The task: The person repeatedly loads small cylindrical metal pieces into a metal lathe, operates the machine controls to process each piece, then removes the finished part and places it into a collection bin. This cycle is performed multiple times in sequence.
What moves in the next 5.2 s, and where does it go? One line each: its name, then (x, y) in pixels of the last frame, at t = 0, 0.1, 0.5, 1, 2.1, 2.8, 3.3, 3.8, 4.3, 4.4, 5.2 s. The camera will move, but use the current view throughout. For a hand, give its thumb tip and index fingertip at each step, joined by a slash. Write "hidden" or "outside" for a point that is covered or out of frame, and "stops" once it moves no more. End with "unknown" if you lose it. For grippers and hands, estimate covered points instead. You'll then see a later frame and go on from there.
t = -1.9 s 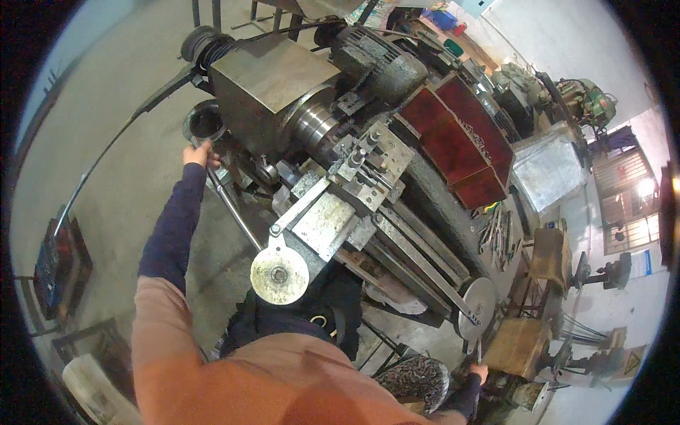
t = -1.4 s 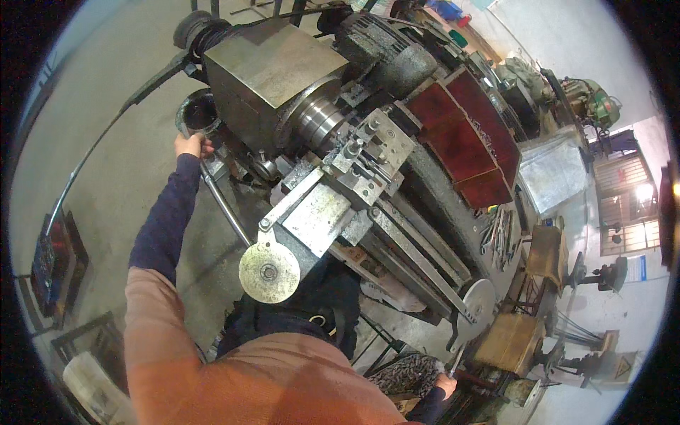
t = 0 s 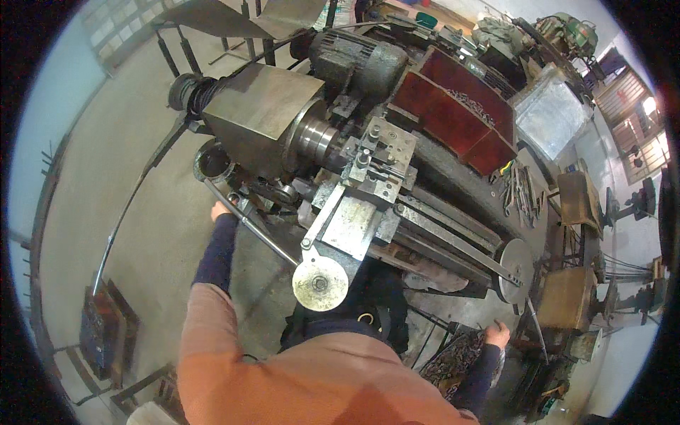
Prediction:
small hollow metal cylinder: hidden hidden hidden hidden (365, 247) (377, 241) (382, 245) (383, 250) stops
long steel collet lever: (134, 194) (134, 194) (134, 194) (113, 228) (159, 239) stops
left hand: (236, 202)/(227, 201) (235, 203)/(225, 202) (228, 213)/(223, 207) (129, 222)/(122, 224) (361, 235)/(367, 246) (370, 234)/(375, 250) (376, 241)/(376, 254) (373, 245)/(377, 260) (373, 244)/(377, 260) (376, 244)/(379, 258) (381, 256)/(373, 248)
right hand: (491, 327)/(498, 319) (492, 317)/(498, 307) (497, 247)/(500, 225) (339, 151)/(345, 142) (379, 281)/(374, 265) (387, 275)/(378, 249) (391, 279)/(381, 255) (395, 293)/(382, 257) (388, 284)/(380, 257) (388, 282)/(380, 259) (393, 290)/(385, 258)

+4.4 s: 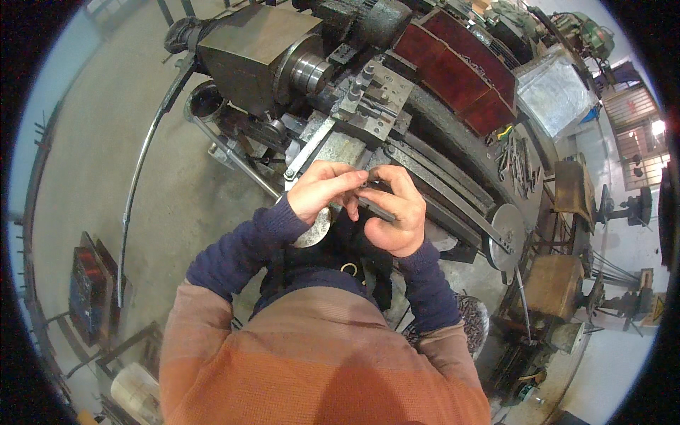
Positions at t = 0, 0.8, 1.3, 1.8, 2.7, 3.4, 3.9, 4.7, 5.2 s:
small hollow metal cylinder: (368, 181) (372, 184) (366, 184) (354, 189) (259, 36) (260, 39) hidden hidden hidden
left hand: (362, 173)/(364, 191) (367, 186)/(360, 180) (361, 191)/(353, 189) (353, 196)/(358, 184) (261, 46)/(260, 40) (252, 38)/(244, 23) (242, 130)/(242, 120) (240, 133)/(241, 126) (259, 138)/(262, 129)
right hand: (373, 218)/(365, 190) (378, 227)/(371, 191) (375, 225)/(363, 197) (379, 223)/(359, 204) (403, 230)/(386, 206) (426, 237)/(408, 212) (435, 284)/(435, 271) (438, 355)/(443, 356) (454, 335)/(467, 318)

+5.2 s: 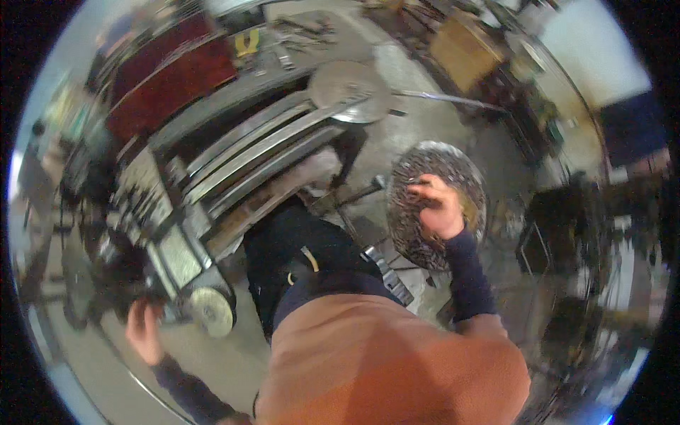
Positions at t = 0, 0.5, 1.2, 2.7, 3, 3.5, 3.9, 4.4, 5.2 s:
small hollow metal cylinder: hidden (232, 245) (222, 249) (216, 255) (213, 258) (211, 258) (212, 258) (212, 258) (180, 280)
left hand: (149, 307)/(146, 299) (217, 256)/(230, 253) (213, 255)/(232, 261) (209, 259)/(227, 263) (204, 263)/(224, 268) (204, 263)/(227, 271) (204, 263)/(227, 270) (202, 266)/(222, 267) (179, 294)/(179, 286)
right hand: (423, 211)/(411, 189) (276, 262)/(234, 253) (259, 275)/(230, 253) (251, 274)/(220, 261) (248, 280)/(216, 266) (248, 274)/(215, 267) (246, 277)/(213, 266) (247, 275)/(212, 268) (209, 278)/(185, 278)

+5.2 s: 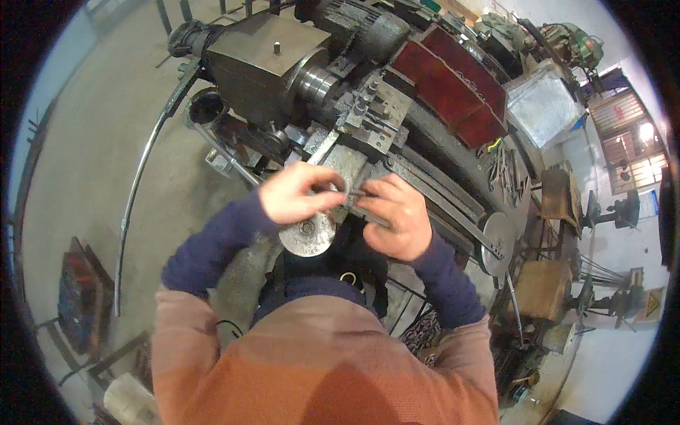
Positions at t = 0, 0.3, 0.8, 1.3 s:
small hollow metal cylinder: (356, 194) (343, 106) (335, 103) (343, 107)
long steel collet lever: (142, 165) (152, 142) (151, 146) (117, 135)
left hand: (338, 196)/(336, 189) (152, 156)/(149, 137) (142, 201)/(132, 195) (94, 162)/(94, 156)
right hand: (374, 225)/(366, 201) (353, 123)/(348, 107) (345, 114)/(339, 103) (345, 117)/(344, 107)

